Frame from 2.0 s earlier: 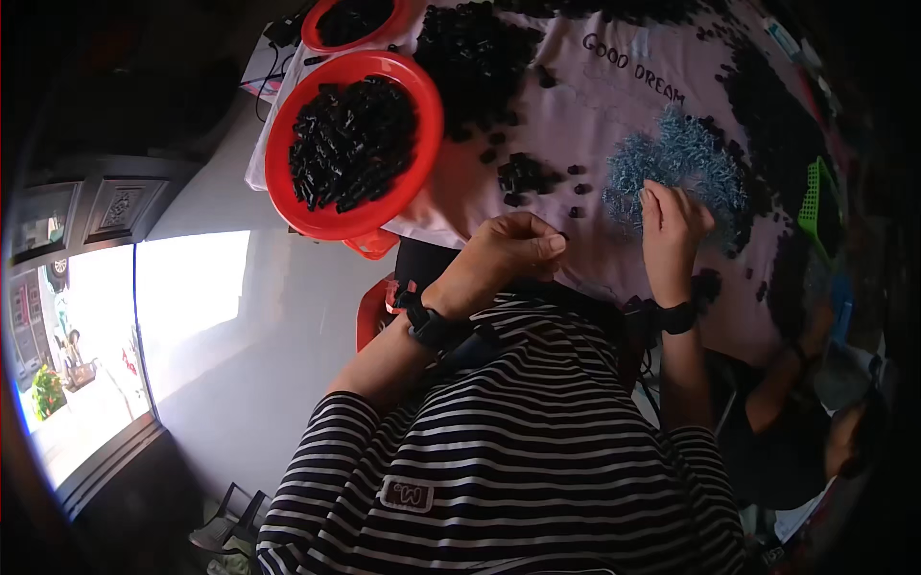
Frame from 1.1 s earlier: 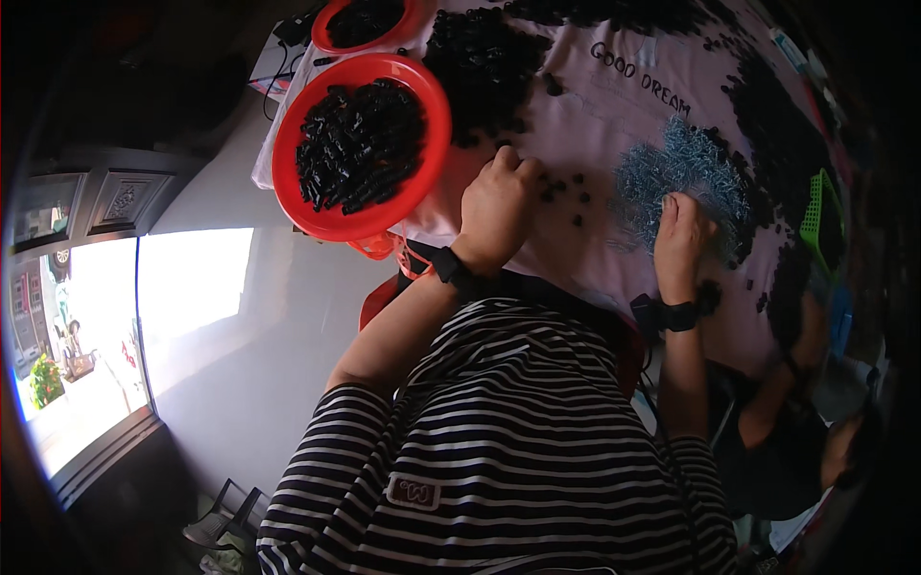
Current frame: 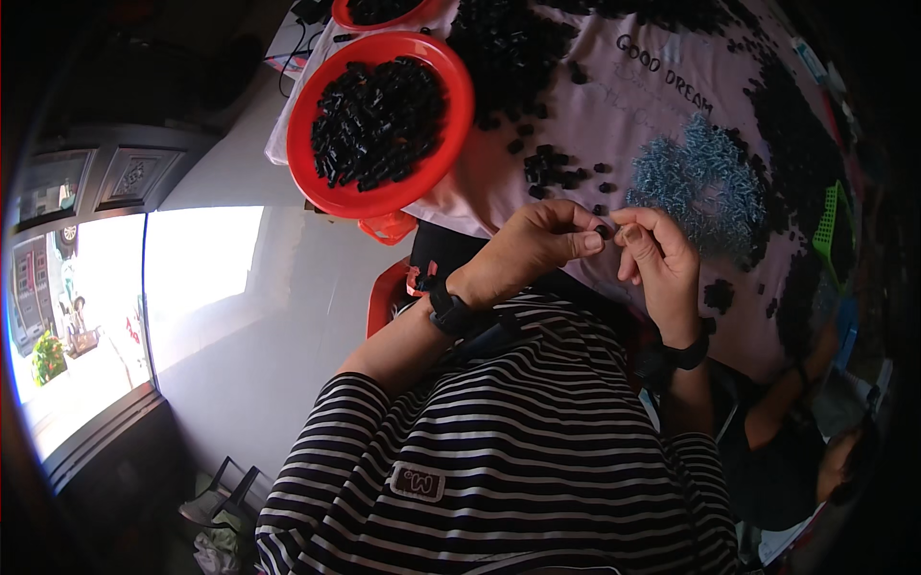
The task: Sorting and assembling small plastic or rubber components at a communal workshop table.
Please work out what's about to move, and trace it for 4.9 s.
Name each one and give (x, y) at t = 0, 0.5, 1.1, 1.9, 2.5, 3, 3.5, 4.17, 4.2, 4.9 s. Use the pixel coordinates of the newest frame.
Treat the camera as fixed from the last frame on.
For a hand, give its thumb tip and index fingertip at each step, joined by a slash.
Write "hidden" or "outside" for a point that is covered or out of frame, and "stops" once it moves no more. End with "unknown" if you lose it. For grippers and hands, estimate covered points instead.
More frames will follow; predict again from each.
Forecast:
small black plastic clip half: (602, 230) (603, 234) (603, 233) (594, 264) (593, 262) (597, 233) (595, 231) hidden hidden hidden
small black plastic clip half: hidden hidden hidden hidden hidden (611, 219) (600, 225) (597, 248) (597, 249) hidden
left hand: (600, 239)/(602, 233) (603, 246)/(601, 236) (602, 244)/(600, 234) (588, 274)/(592, 265) (589, 272)/(594, 264) (595, 243)/(599, 235) (594, 244)/(594, 240) (595, 244)/(597, 251) (594, 246)/(596, 252) (597, 251)/(586, 271)
right hand: (628, 228)/(615, 218) (627, 222)/(619, 215) (616, 227)/(616, 216) (579, 196)/(583, 182) (574, 185)/(585, 175) (616, 219)/(616, 211) (606, 225)/(605, 214) (595, 259)/(600, 227) (593, 260)/(599, 229) (584, 269)/(590, 250)

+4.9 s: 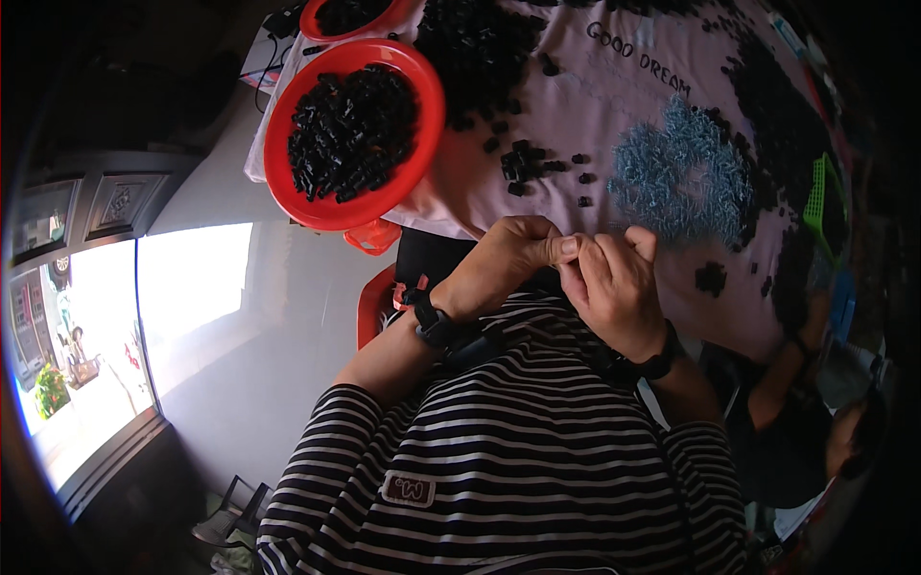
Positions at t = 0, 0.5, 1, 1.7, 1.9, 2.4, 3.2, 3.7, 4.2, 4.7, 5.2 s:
small black plastic clip half: hidden hidden hidden hidden hidden hidden (570, 161) (596, 222) stops
small bluish metal spring: hidden hidden (661, 184) (652, 190) (657, 188) hidden hidden (614, 223) (612, 223) (599, 224) (598, 230)
left hand: (579, 244)/(570, 265) (568, 235)/(576, 238) (547, 204)/(574, 237) (407, 133)/(412, 120) (380, 129)/(349, 90) (545, 172)/(549, 156) (567, 168)/(563, 153) (592, 235)/(606, 217) (588, 232)/(599, 223) (582, 224)/(589, 212) (588, 235)/(585, 219)
right hand: (568, 263)/(572, 244) (656, 182)/(660, 172) (666, 179)/(662, 175) (661, 187)/(658, 179) (665, 189)/(662, 178) (660, 193)/(656, 180) (652, 208)/(650, 189) (624, 217)/(624, 202) (617, 226)/(619, 211) (608, 226)/(608, 212) (604, 234)/(605, 218)

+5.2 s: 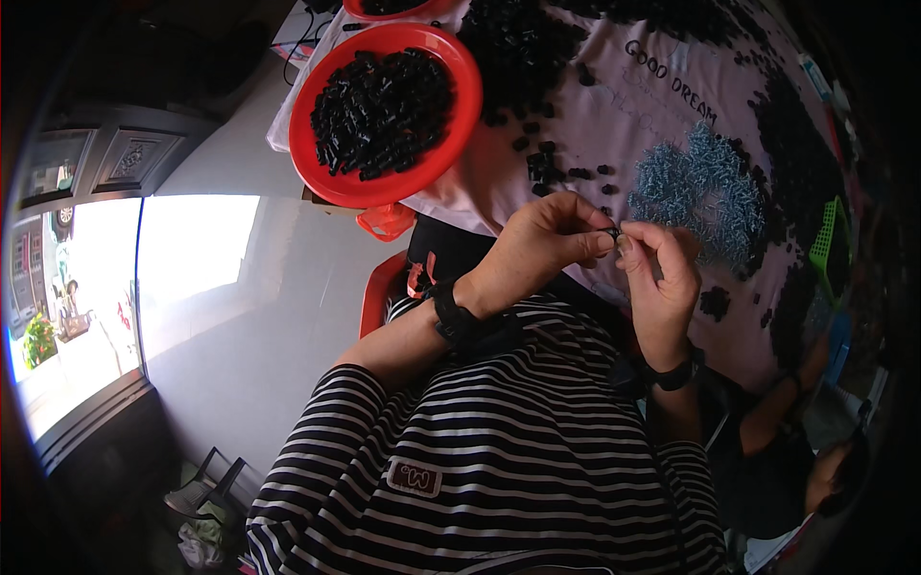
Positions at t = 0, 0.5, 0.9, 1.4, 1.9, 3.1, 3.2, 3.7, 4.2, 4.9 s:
small black plastic clip half: (612, 233) (612, 273) (612, 250) (625, 223) (618, 228) (610, 233) (609, 235) (606, 243) stops
small black plastic clip half: (606, 211) (612, 210) (618, 209) (638, 218) (625, 224) hidden hidden hidden hidden hidden
left hand: (607, 243)/(605, 228) (607, 280)/(610, 264) (606, 258)/(612, 251) (622, 238)/(621, 221) (614, 243)/(609, 229) (609, 242)/(611, 243) (607, 241)/(609, 241) (603, 244)/(594, 259) (604, 241)/(600, 251) (607, 250)/(593, 266)
right hand: (623, 244)/(626, 229) (606, 213)/(608, 203) (626, 213)/(621, 200) (646, 222)/(646, 201) (634, 235)/(630, 206) (608, 255)/(616, 217) (606, 256)/(616, 217) (601, 258)/(610, 237) (597, 259)/(609, 237) (600, 264)/(614, 250)

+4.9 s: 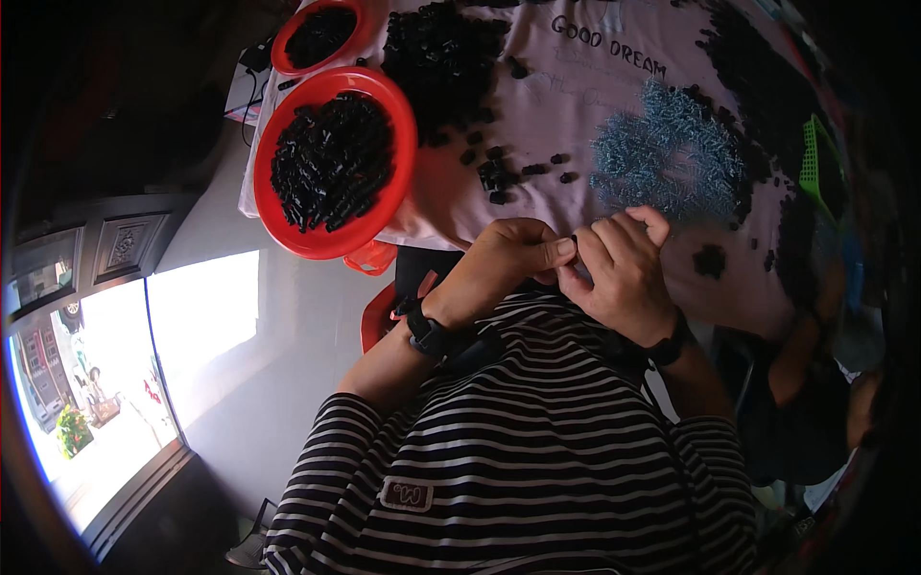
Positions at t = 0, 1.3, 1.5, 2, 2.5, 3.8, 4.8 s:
small black plastic clip half: (574, 240) (581, 244) (582, 247) (577, 235) hidden (559, 233) (570, 296)
small black plastic clip half: hidden (583, 240) (583, 242) (578, 232) hidden (583, 220) (574, 295)
left hand: (573, 243)/(567, 260) (580, 245)/(573, 269) (581, 248)/(575, 269) (577, 232)/(583, 253) (542, 222)/(549, 238) (551, 238)/(563, 234) (562, 302)/(571, 296)
right hand: (572, 257)/(581, 241) (576, 258)/(584, 230) (574, 261)/(584, 235) (572, 261)/(578, 220) (560, 207)/(558, 199) (586, 225)/(576, 204) (580, 291)/(578, 282)

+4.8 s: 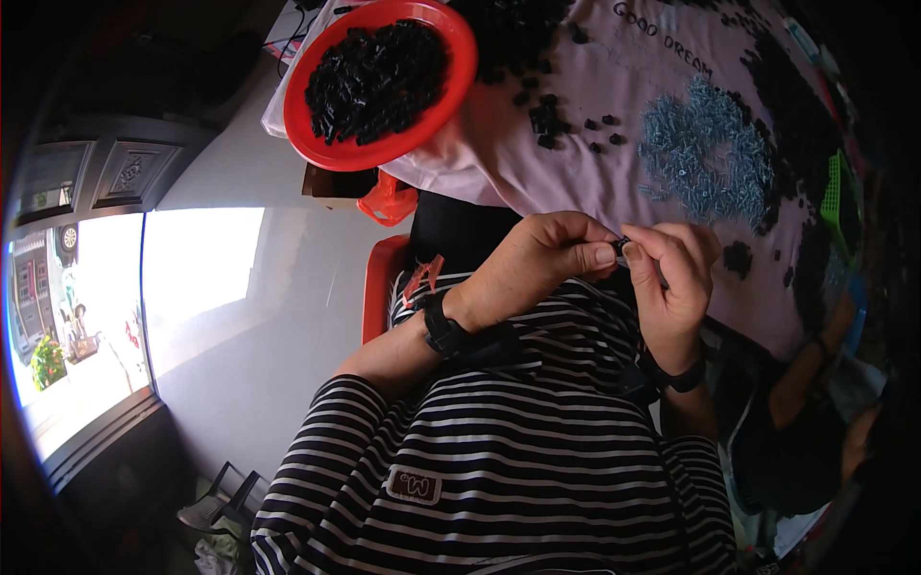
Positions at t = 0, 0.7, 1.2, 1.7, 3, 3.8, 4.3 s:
left hand: (610, 251)/(615, 251) (604, 253)/(610, 258) (600, 260)/(607, 262) (604, 254)/(602, 273) (587, 227)/(601, 248) (587, 153)/(579, 149) (614, 223)/(617, 230)
right hand: (629, 243)/(631, 229) (605, 274)/(617, 240) (593, 274)/(612, 246) (600, 267)/(619, 248) (646, 188)/(651, 185) (674, 188)/(676, 177) (630, 222)/(633, 209)

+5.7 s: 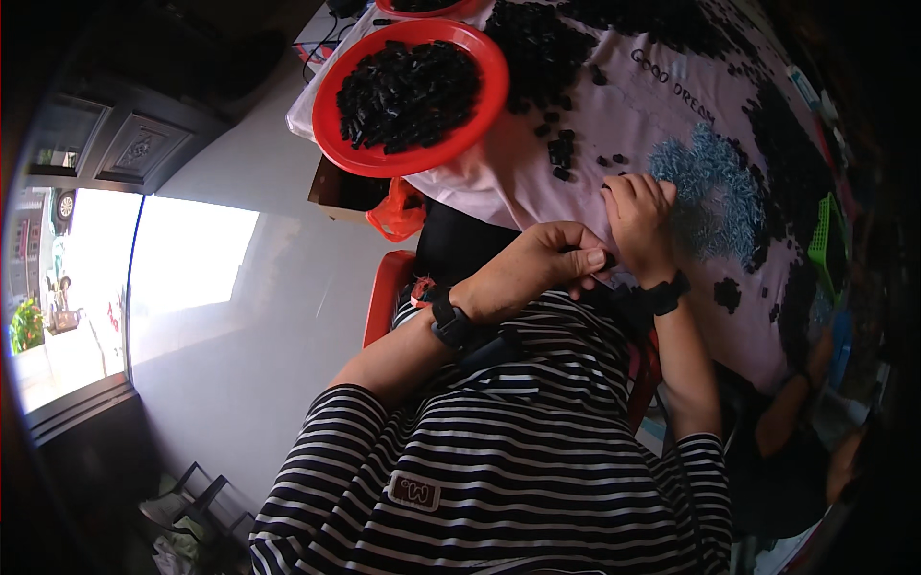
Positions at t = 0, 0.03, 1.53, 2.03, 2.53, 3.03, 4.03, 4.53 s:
small black plastic clip half: (609, 260) (609, 260) (609, 253) (611, 253) (602, 245) (593, 238) hidden hidden
small black plastic clip half: hidden hidden (613, 251) (613, 251) (604, 241) (597, 233) hidden hidden
left hand: (603, 254)/(607, 262) (603, 254)/(607, 262) (602, 246)/(604, 252) (605, 240)/(605, 262) (613, 260)/(603, 287) (587, 218)/(608, 236) (463, 92)/(449, 52) (561, 156)/(564, 139)
right hand: (610, 192)/(606, 177) (611, 193)/(607, 178) (608, 261)/(612, 232) (599, 267)/(617, 244) (600, 280)/(614, 265) (651, 220)/(645, 212) (661, 225)/(663, 218) (659, 236)/(663, 227)

